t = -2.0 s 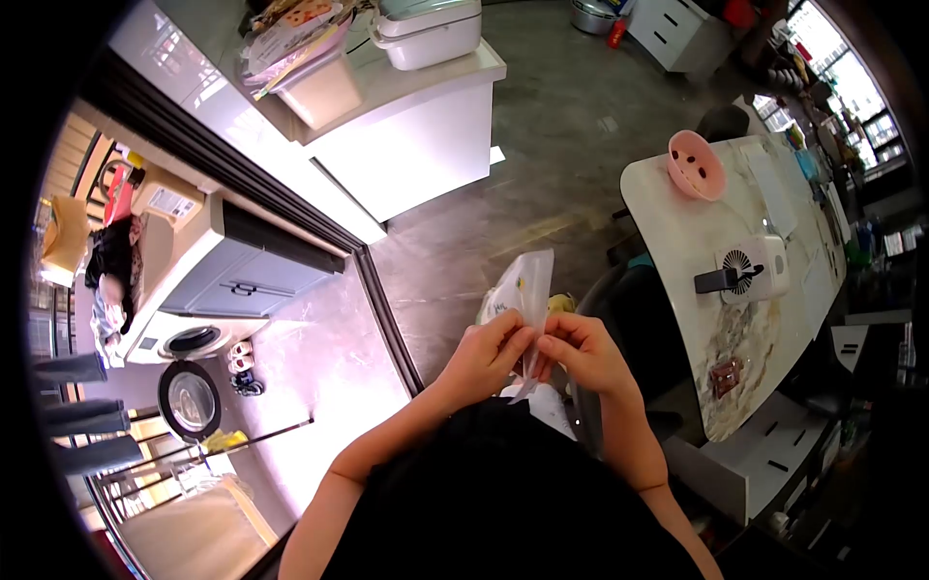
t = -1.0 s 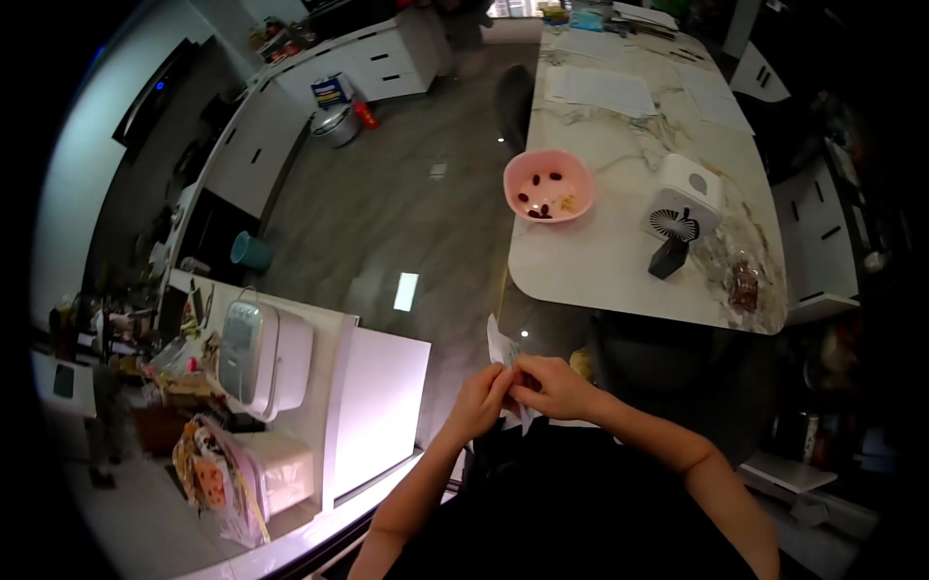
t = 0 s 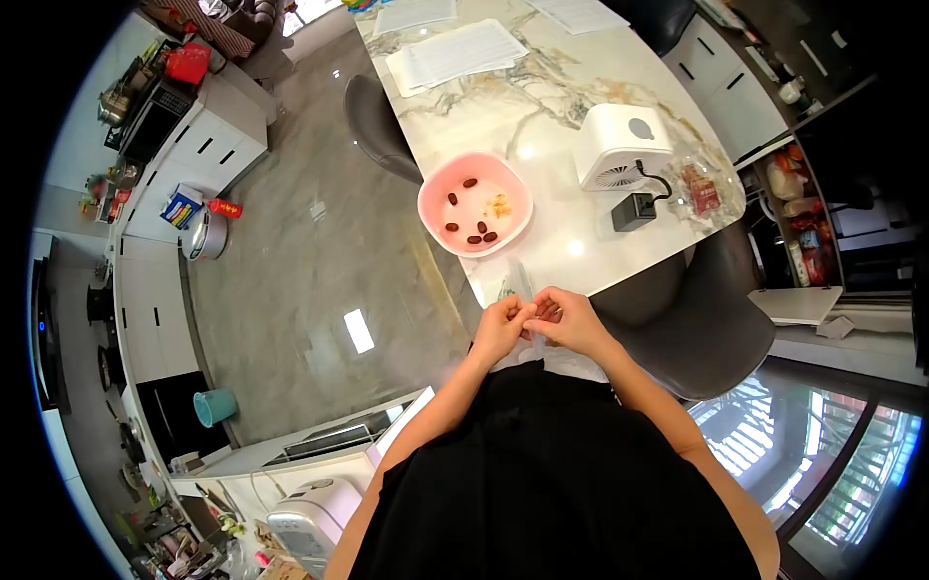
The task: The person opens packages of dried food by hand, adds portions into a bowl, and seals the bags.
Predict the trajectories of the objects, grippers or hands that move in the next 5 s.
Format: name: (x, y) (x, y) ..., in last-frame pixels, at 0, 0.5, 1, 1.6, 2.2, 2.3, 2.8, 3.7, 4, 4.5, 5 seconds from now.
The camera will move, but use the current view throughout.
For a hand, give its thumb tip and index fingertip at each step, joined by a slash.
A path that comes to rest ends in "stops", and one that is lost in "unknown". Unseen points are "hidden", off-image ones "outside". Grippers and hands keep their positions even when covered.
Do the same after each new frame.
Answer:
clear bag of lotus seeds: (514, 290) (515, 286) (512, 286) (511, 287) (515, 283) (536, 291) (535, 293) (530, 302) (526, 296) (514, 307) (510, 307)
handful of pale lotus seeds: hidden hidden hidden hidden hidden hidden hidden hidden (570, 264) (523, 223) (484, 191)
left hand: (531, 305)/(526, 319) (528, 299)/(533, 313) (528, 300)/(534, 311) (533, 303)/(537, 312) (528, 304)/(532, 311) (518, 307)/(522, 316) (527, 312)/(529, 319) (521, 302)/(525, 309) (510, 303)/(514, 311) (498, 318)/(503, 325) (496, 319)/(500, 326)
right hand: (534, 318)/(540, 310) (534, 315)/(542, 306) (533, 315)/(542, 303) (538, 315)/(544, 305) (557, 291)/(566, 292) (577, 282)/(584, 283) (551, 305)/(546, 296) (539, 285)/(546, 291) (579, 234)/(548, 244) (491, 197)/(487, 194) (505, 195)/(501, 185)

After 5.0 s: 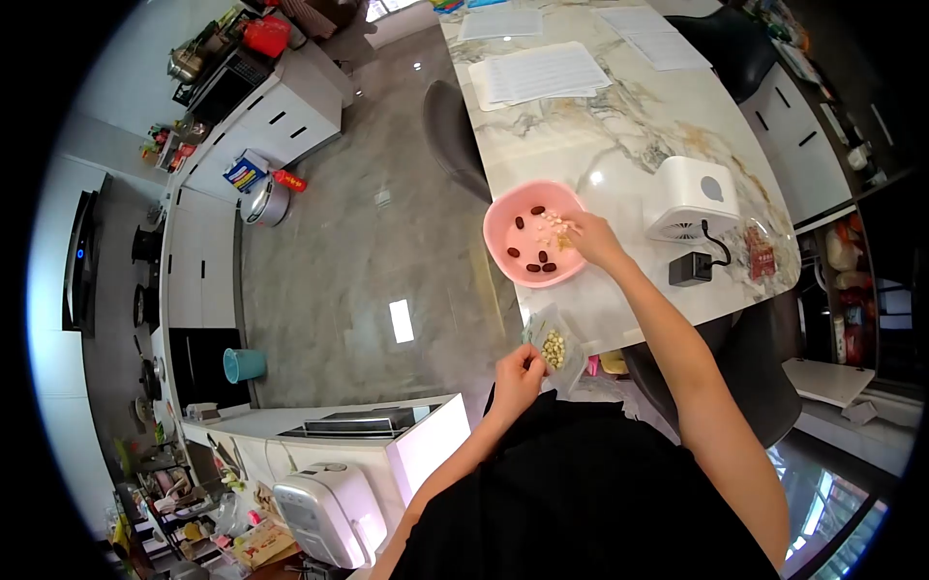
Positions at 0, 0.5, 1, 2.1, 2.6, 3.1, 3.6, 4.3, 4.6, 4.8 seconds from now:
clear bag of lotus seeds: (555, 349) (580, 338) (582, 347) hidden (741, 532) (805, 516) (834, 419) (859, 312) (852, 311) (844, 310)
handful of pale lotus seeds: (550, 225) hidden hidden (580, 260) stops
left hand: (539, 358)/(542, 366) (568, 338)/(565, 336) (561, 325)/(561, 321) (619, 453)/(621, 449) (730, 540)/(735, 536) (810, 513)/(812, 513) (849, 399)/(856, 384) (808, 391)/(807, 371) stops
right hand: (570, 235)/(568, 224) (606, 352)/(611, 321) (633, 339)/(639, 339) (622, 453)/(627, 449) (732, 548)/(734, 548) (790, 528)/(804, 513) (841, 431)/(831, 429) (868, 319)/(862, 318) (860, 313)/(854, 315) (855, 307)/(849, 306)

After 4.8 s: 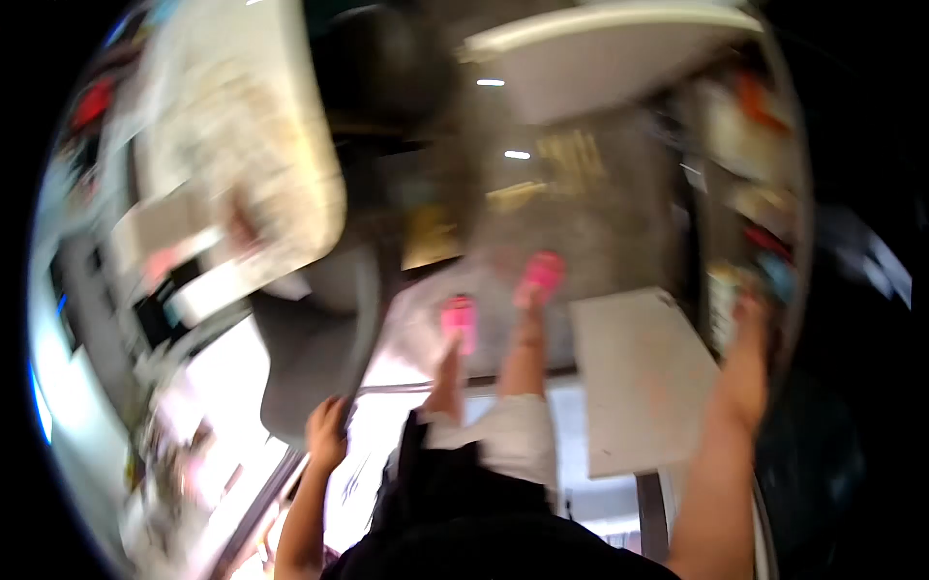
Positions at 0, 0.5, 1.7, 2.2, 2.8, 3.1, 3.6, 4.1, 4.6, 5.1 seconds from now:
clear bag of red goji berries: (241, 220) (241, 220) (228, 383) (271, 400) (279, 420) (288, 405) (257, 420) (257, 381) (246, 391) (247, 383)
left hand: (346, 428)/(345, 400) (265, 297)/(231, 290) (198, 461)/(200, 451) (239, 464)/(250, 466) (243, 496)/(259, 498) (240, 488)/(254, 494) (241, 437)/(265, 420) (205, 441)/(216, 433) (197, 467)/(193, 434) (192, 464)/(188, 440)
right hand: (772, 300)/(763, 289) (608, 317)/(608, 306) (194, 464)/(194, 461) (240, 492)/(232, 481) (253, 503)/(258, 498) (233, 462)/(242, 462) (212, 494)/(204, 494) (219, 487)/(200, 466) (208, 490)/(195, 450) (211, 448)/(202, 431)

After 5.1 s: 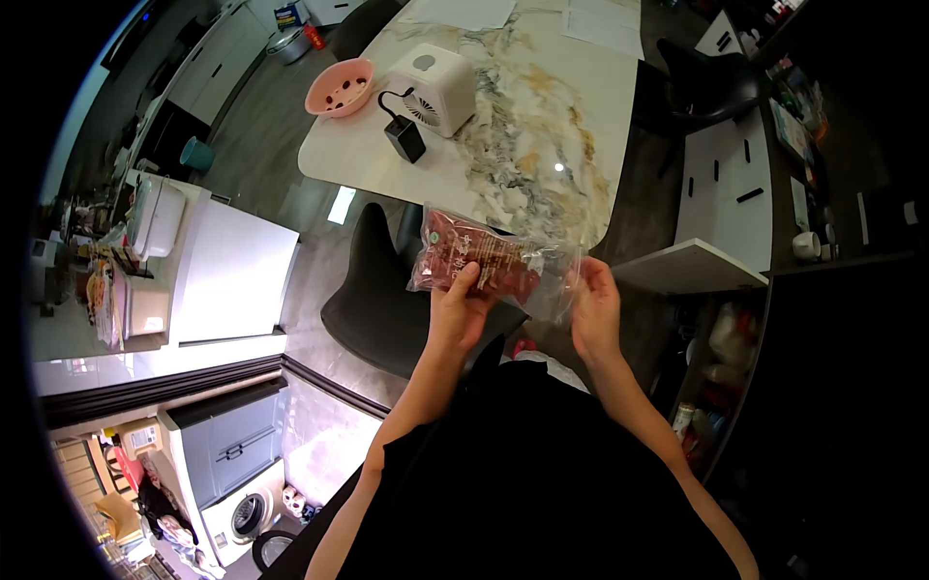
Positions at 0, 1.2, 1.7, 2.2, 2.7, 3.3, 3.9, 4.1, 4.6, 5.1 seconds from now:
clear bag of red goji berries: (493, 265) (480, 271) (488, 278) (492, 292) (507, 299) (496, 308) (399, 355) (334, 362) (232, 389) (188, 407)
left hand: (476, 265)/(474, 245) (445, 263)/(458, 254) (455, 271)/(463, 262) (467, 287)/(472, 274) (464, 294)/(474, 283) (447, 312)/(464, 292) (364, 365)/(377, 345) (308, 372)/(320, 354) (226, 401)/(231, 387) (195, 426)/(195, 413)
right hand: (574, 274)/(574, 259) (549, 310)/(540, 267) (551, 308)/(543, 275) (544, 300)/(546, 298) (588, 290)/(573, 299) (581, 293)/(558, 301) (451, 343)/(444, 328) (369, 363)/(359, 344) (235, 371)/(236, 371) (175, 376)/(179, 378)

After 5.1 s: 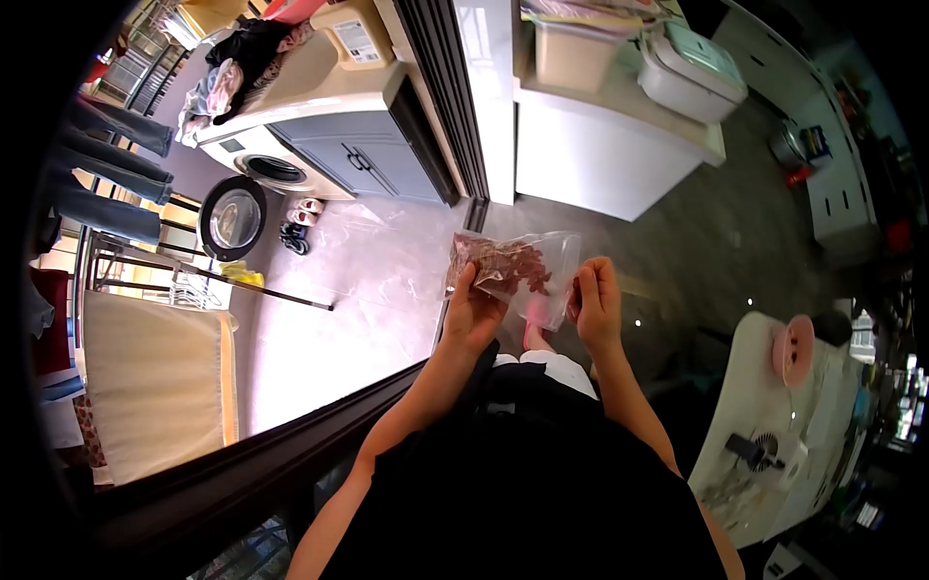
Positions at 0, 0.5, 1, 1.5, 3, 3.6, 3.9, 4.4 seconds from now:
clear bag of red goji berries: (512, 270) (438, 180) (390, 112) (417, 86) (414, 94) stops
left hand: (468, 265)/(487, 255) (402, 192)/(418, 182) (349, 132)/(375, 112) (379, 133)/(402, 113) (395, 142)/(393, 121) stops
right hand: (583, 269)/(579, 278) (522, 146)/(515, 153) (456, 105)/(461, 117) (456, 29)/(465, 39) (469, 61)/(454, 66) (455, 53)/(444, 66) stops

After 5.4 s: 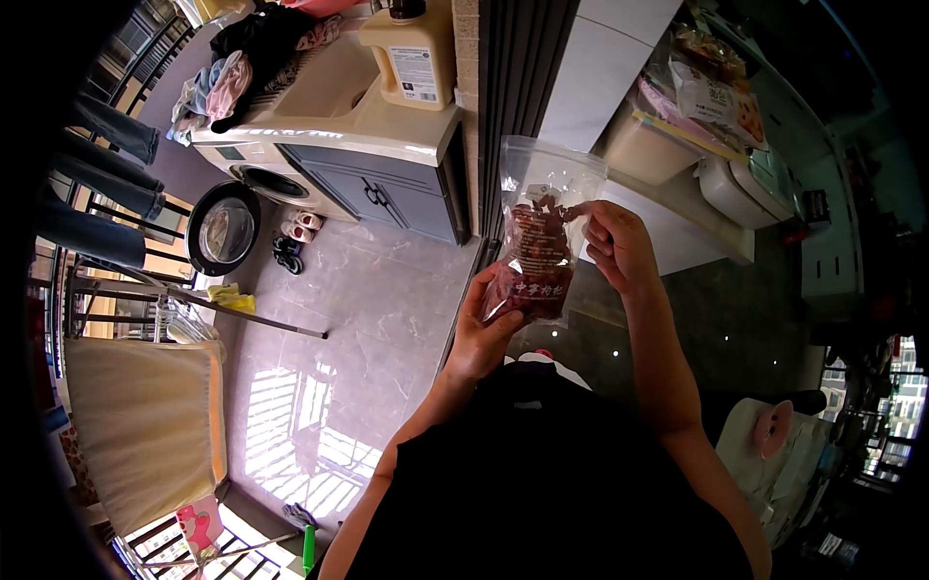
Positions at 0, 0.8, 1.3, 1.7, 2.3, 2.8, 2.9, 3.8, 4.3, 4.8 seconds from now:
clear bag of red goji berries: (541, 238) (540, 237) (536, 237) (546, 242) (657, 297) (723, 389) (718, 408) outside outside outside
left hand: (521, 314)/(507, 264) (520, 314)/(504, 263) (511, 307)/(502, 261) (514, 313)/(511, 263) (633, 246)/(635, 246) (713, 358)/(712, 356) (717, 380)/(715, 378) outside outside outside
right hand: (596, 205)/(578, 212) (593, 203)/(578, 210) (591, 202)/(578, 211) (600, 193)/(585, 201) (695, 294)/(684, 300) (736, 398)/(729, 402) (730, 415)/(722, 420) outside outside outside

